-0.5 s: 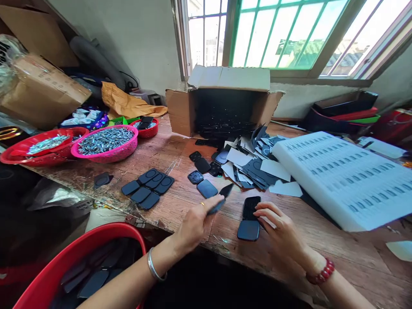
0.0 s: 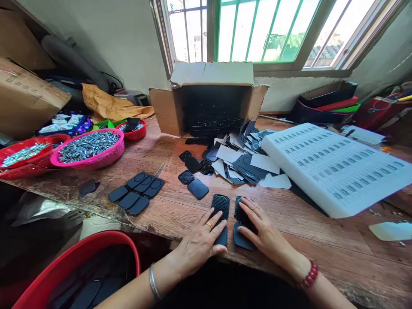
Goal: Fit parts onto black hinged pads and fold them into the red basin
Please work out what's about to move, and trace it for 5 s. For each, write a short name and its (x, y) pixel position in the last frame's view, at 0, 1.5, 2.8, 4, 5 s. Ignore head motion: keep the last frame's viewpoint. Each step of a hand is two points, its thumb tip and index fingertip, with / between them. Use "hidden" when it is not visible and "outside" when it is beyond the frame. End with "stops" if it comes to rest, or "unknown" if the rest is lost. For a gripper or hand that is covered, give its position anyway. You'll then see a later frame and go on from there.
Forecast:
black hinged pad: (193, 184) (245, 186) (267, 230) (263, 227) (268, 224)
black hinged pad: (190, 161) (190, 161) (186, 162) (196, 209) (198, 212)
black hinged pad: (206, 167) (206, 167) (206, 167) (196, 166) (317, 204)
left hand: (223, 251)/(228, 222) (210, 220)/(215, 215) (194, 174)/(188, 165) (202, 190)/(208, 186) (287, 255)/(282, 229)
right hand: (241, 225)/(237, 203) (254, 190)/(251, 189) (269, 220)/(265, 205) (201, 169)/(191, 161) (320, 203)/(328, 205)

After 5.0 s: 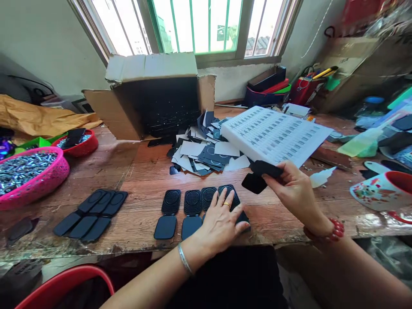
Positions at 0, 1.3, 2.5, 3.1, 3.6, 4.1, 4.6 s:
black hinged pad: (232, 204) (225, 211) stops
black hinged pad: (261, 176) (249, 216) (243, 208) stops
black hinged pad: hidden hidden hidden hidden hidden (149, 172) (143, 207)
left hand: (249, 226)/(244, 205) (236, 237)/(234, 205) (210, 236)/(211, 208) (151, 213)/(158, 204) (145, 212)/(150, 203) (129, 205)/(137, 198) (123, 208)/(125, 201)
right hand: (262, 175)/(268, 174) (251, 214)/(236, 187) (312, 189)/(315, 190) (173, 159)/(173, 162) (157, 151)/(158, 146) (149, 173)/(138, 174) (176, 199)/(164, 198)

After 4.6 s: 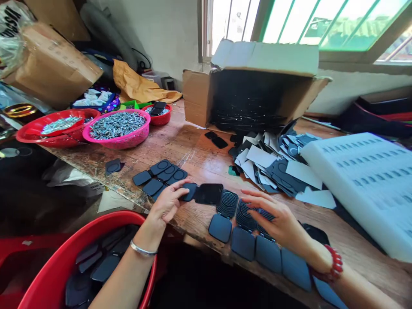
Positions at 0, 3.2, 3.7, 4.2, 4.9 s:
black hinged pad: (198, 193) (205, 204) stops
small white glue bottle: hidden hidden outside (289, 210) (230, 179)

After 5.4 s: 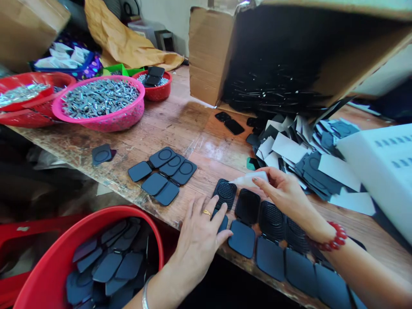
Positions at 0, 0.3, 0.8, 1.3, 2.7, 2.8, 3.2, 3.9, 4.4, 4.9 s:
small white glue bottle: (253, 179) (253, 179) (256, 187) (236, 186) (284, 191) (283, 192) (287, 200) (270, 186) (313, 205) (313, 208)
left hand: (228, 232)/(226, 205) (228, 230)/(226, 205) (229, 230)/(226, 205) (228, 230)/(226, 206) (256, 254)/(250, 221) (255, 253)/(250, 221) (254, 254)/(250, 222) (255, 253)/(250, 221) (269, 256)/(263, 224) (285, 277)/(279, 241)
right hand: (252, 177)/(252, 177) (251, 177)/(251, 177) (256, 186)/(255, 186) (236, 185)/(234, 186) (285, 188)/(283, 192) (283, 187)/(282, 192) (287, 199)/(284, 199) (269, 186)/(266, 185) (313, 198)/(317, 208) (314, 204)/(308, 205)

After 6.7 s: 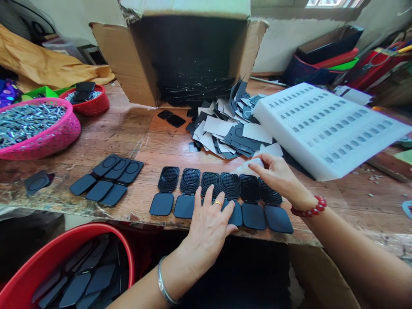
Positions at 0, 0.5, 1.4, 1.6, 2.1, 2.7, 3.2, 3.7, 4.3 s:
small white glue bottle: (250, 167) (246, 177) (274, 168) (278, 171) (277, 169) (265, 176) (274, 167) (306, 174) (304, 173)
left hand: (236, 226)/(233, 203) (235, 224)/(234, 203) (248, 223)/(245, 197) (259, 226)/(253, 201) (257, 229)/(252, 201) (256, 227)/(252, 201) (255, 227)/(252, 201) (282, 229)/(275, 202) (284, 228)/(272, 205)
right hand: (249, 163)/(250, 167) (245, 176)/(248, 180) (271, 163)/(274, 169) (276, 166)/(278, 171) (274, 166)/(274, 170) (262, 173)/(269, 179) (270, 164)/(274, 169) (301, 169)/(305, 176) (300, 169)/(299, 173)

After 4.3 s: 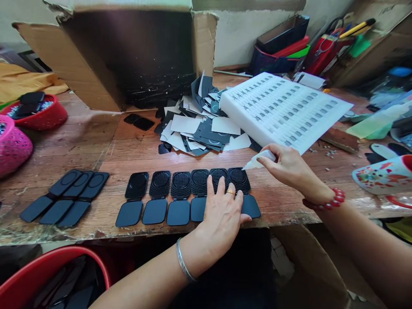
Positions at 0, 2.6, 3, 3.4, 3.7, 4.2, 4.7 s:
small white glue bottle: (260, 160) (348, 168) stops
left hand: (251, 214)/(240, 194) (229, 242)/(242, 221) (249, 220)/(240, 192) (249, 218)/(239, 191) (249, 219)/(239, 191) (248, 218)/(238, 192) (249, 209)/(238, 182)
right hand: (259, 156)/(259, 160) (294, 149)/(286, 149) (292, 141)/(287, 144) (248, 165)/(250, 172) (243, 166)/(245, 173) (271, 152)/(265, 156) (292, 139)/(289, 142)

